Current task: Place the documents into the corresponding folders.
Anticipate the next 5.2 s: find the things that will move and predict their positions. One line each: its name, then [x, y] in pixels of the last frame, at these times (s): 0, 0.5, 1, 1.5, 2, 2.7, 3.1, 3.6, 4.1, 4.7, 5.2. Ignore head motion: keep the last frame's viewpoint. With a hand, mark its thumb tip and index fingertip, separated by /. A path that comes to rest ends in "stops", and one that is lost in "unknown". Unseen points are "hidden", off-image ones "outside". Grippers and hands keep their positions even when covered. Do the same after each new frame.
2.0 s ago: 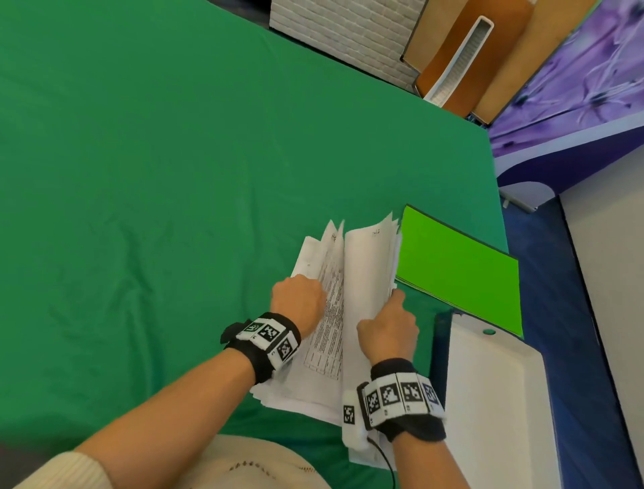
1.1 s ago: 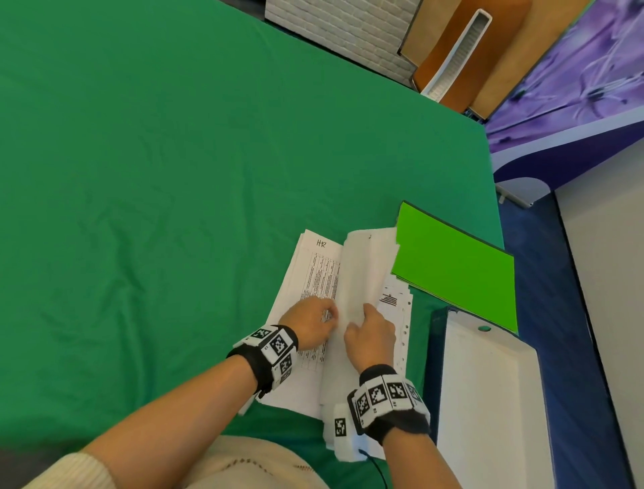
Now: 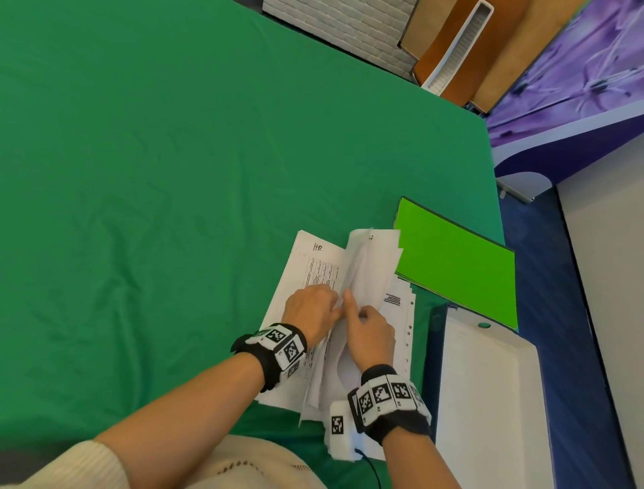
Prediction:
left hand: [345, 303]/[326, 313] [352, 315]/[318, 310] [319, 277]/[324, 297] [300, 288]/[284, 284] [303, 295]/[290, 297] [311, 269]/[323, 294] [348, 301]/[318, 298] [343, 291]/[329, 309] [330, 275]/[331, 294] [333, 270]/[345, 298] [287, 297]/[278, 292]
right hand: [348, 293]/[348, 319] [360, 306]/[361, 317] [359, 298]/[364, 311] [369, 318]/[375, 310] [372, 322]/[376, 314] [372, 316]/[377, 312] [349, 297]/[353, 316] [357, 305]/[361, 312] [365, 314]/[365, 312] [344, 302]/[352, 312] [367, 322]/[372, 313]

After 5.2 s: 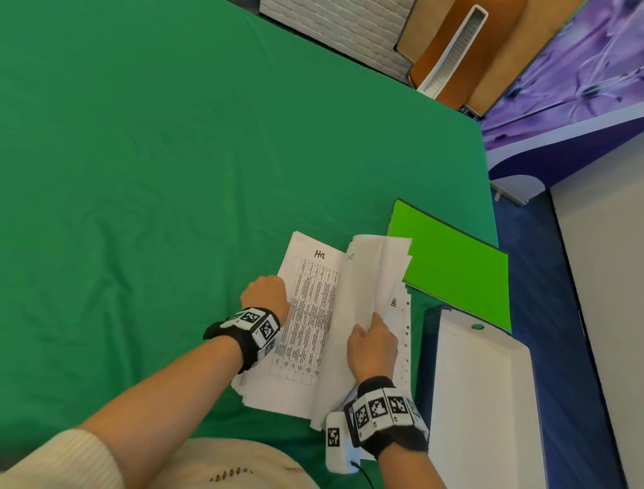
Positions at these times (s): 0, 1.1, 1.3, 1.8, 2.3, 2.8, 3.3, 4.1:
left hand: [281, 299]/[272, 294] [328, 281]/[309, 298] [349, 281]/[350, 308] [286, 297]/[272, 296] [286, 283]/[284, 291] [338, 296]/[334, 307] [292, 302]/[279, 297] [294, 304]/[272, 292]
right hand: [361, 323]/[366, 314] [361, 315]/[360, 313] [353, 298]/[349, 311] [360, 318]/[362, 316] [366, 318]/[370, 315] [358, 307]/[349, 317] [365, 318]/[366, 316] [366, 320]/[369, 317]

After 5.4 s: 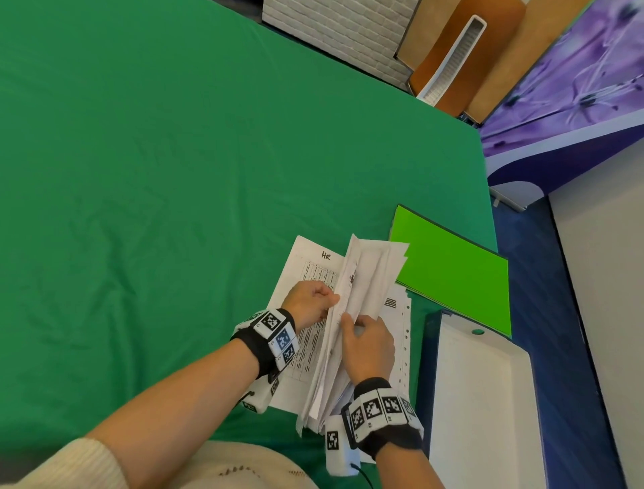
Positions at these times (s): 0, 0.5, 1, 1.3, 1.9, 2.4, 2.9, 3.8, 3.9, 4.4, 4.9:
stack of white printed documents: [333, 337] [339, 338] [337, 337] [336, 337] [335, 340] [329, 344] [321, 386] [322, 358] [322, 360] [335, 357] [332, 344]
white form with black marker heading: hidden [304, 339] [305, 340] [317, 338] [318, 342] [288, 220] [356, 300] [353, 330] [357, 331] [375, 359] [386, 347]
left hand: [337, 295]/[334, 301] [293, 296]/[281, 294] [293, 293]/[297, 302] [310, 314]/[302, 322] [331, 316]/[329, 321] [272, 203]/[289, 198] [320, 293]/[326, 283] [338, 311]/[339, 298] [339, 315]/[340, 299] [345, 318]/[330, 298] [315, 314]/[309, 297]
right hand: [348, 311]/[350, 328] [361, 319]/[362, 335] [366, 315]/[360, 341] [370, 316]/[362, 340] [357, 317]/[360, 327] [353, 306]/[341, 331] [371, 335]/[368, 332] [405, 356]/[402, 357] [402, 352]/[406, 362] [409, 380]/[409, 382] [348, 339]/[372, 331]

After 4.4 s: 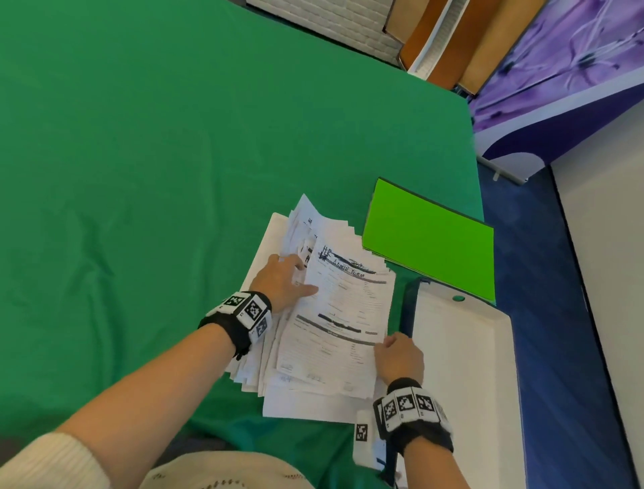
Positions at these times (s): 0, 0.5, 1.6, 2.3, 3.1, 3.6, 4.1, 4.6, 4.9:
stack of white printed documents: [307, 325] [305, 313] [306, 306] [313, 307] stops
white form with black marker heading: [340, 322] [343, 285] [377, 258] stops
left hand: [315, 286]/[301, 269] [286, 284]/[282, 270] [296, 280]/[295, 264] [290, 275]/[286, 251] [301, 280]/[296, 280] [323, 290]/[327, 283] [311, 269]/[303, 292] [321, 283]/[314, 284] [313, 281]/[309, 282]
right hand: [382, 344]/[383, 346] [319, 306]/[345, 300] [306, 287]/[317, 293] [349, 291]/[352, 316] [366, 282]/[350, 303] [340, 284]/[339, 291] [360, 296]/[356, 301] [321, 279]/[333, 288] [334, 286]/[332, 302]

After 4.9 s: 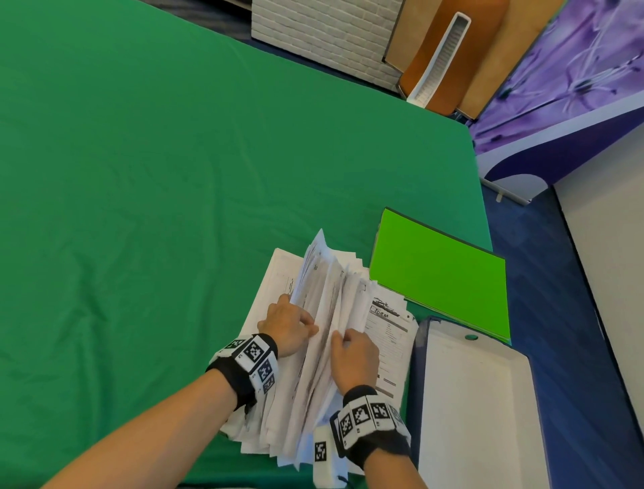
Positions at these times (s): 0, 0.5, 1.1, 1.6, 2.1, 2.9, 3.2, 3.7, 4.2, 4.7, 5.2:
left hand: [317, 325]/[313, 325] [334, 341]/[300, 331] [335, 311]/[343, 298] [294, 310]/[268, 303] [287, 310]/[282, 310] [269, 329]/[263, 329] [275, 321]/[283, 338] [287, 335]/[267, 326] [270, 328]/[273, 331] [317, 331]/[318, 333] [266, 332]/[258, 326]
right hand: [339, 330]/[337, 348] [374, 349]/[371, 368] [338, 320]/[328, 345] [329, 349]/[327, 347] [334, 345]/[335, 338] [339, 347]/[349, 338] [339, 345]/[349, 337] [341, 347]/[349, 338] [340, 345]/[351, 337] [341, 346]/[341, 339] [343, 345]/[351, 334]

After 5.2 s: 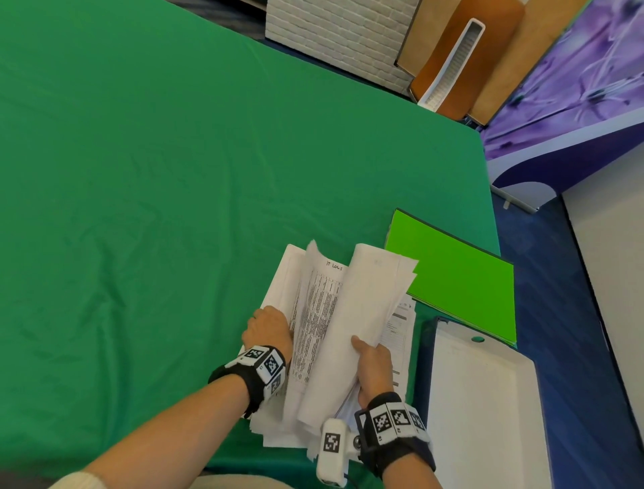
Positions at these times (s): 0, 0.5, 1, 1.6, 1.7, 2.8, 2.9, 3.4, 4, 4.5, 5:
left hand: [278, 325]/[270, 319] [293, 325]/[299, 337] [309, 326]/[315, 334] [324, 305]/[317, 314] [304, 314]/[295, 308] [345, 320]/[336, 337] [325, 314]/[319, 330] [284, 326]/[288, 326] [314, 327]/[321, 339] [296, 326]/[306, 314] [301, 327]/[306, 315]
right hand: [353, 340]/[361, 331] [352, 340]/[357, 331] [355, 340]/[362, 334] [352, 340]/[358, 336] [353, 339]/[365, 336] [355, 343]/[352, 338] [353, 344]/[350, 338] [354, 342]/[360, 336] stops

